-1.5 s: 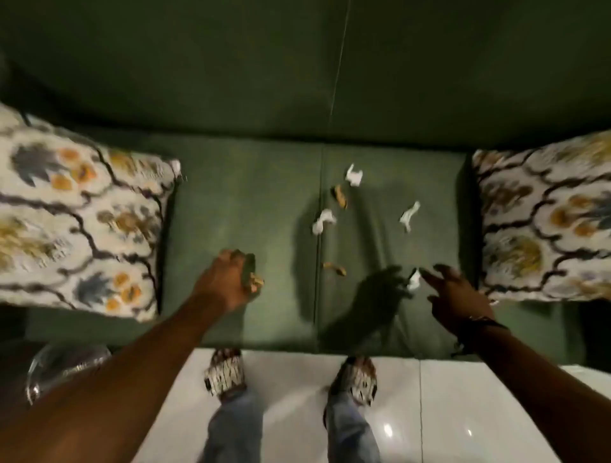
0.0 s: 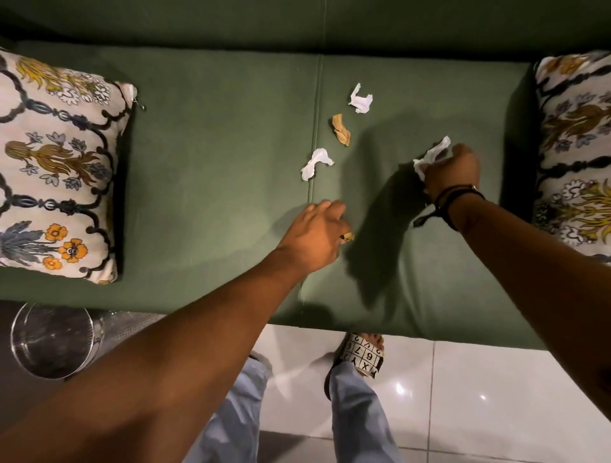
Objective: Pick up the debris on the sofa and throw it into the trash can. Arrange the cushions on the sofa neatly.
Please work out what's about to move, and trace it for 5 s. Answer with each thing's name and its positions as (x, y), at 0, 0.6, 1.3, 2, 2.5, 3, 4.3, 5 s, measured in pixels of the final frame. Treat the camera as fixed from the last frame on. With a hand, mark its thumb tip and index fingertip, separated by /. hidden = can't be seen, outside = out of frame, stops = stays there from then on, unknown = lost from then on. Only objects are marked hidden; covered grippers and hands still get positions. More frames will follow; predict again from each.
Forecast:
floral cushion: (43, 167) (43, 167) (43, 167) (43, 167) (43, 167) (43, 167) (34, 155) outside
thin brown scrap: (347, 236) (328, 166) (40, 334) hidden hidden hidden hidden hidden
curled white paper scrap: (316, 162) (322, 151) hidden hidden hidden hidden hidden hidden
long white paper scrap: (431, 158) (385, 175) (50, 339) hidden hidden hidden hidden hidden
twisted brown scrap: (341, 130) (341, 130) (341, 130) (341, 130) (355, 139) (258, 186) hidden hidden
crumpled white paper scrap: (360, 99) (360, 99) (360, 99) (360, 99) (360, 107) (305, 160) hidden hidden
left hand: (339, 236)/(341, 236) (319, 157)/(326, 157) (64, 344)/(68, 337) (34, 307)/(35, 297) (346, 123)/(344, 104) (242, 177)/(245, 180) outside outside
right hand: (424, 162)/(437, 154) (395, 182)/(391, 183) (108, 332)/(102, 334) (81, 293)/(80, 290) (358, 110)/(358, 93) (309, 149)/(304, 155) outside outside

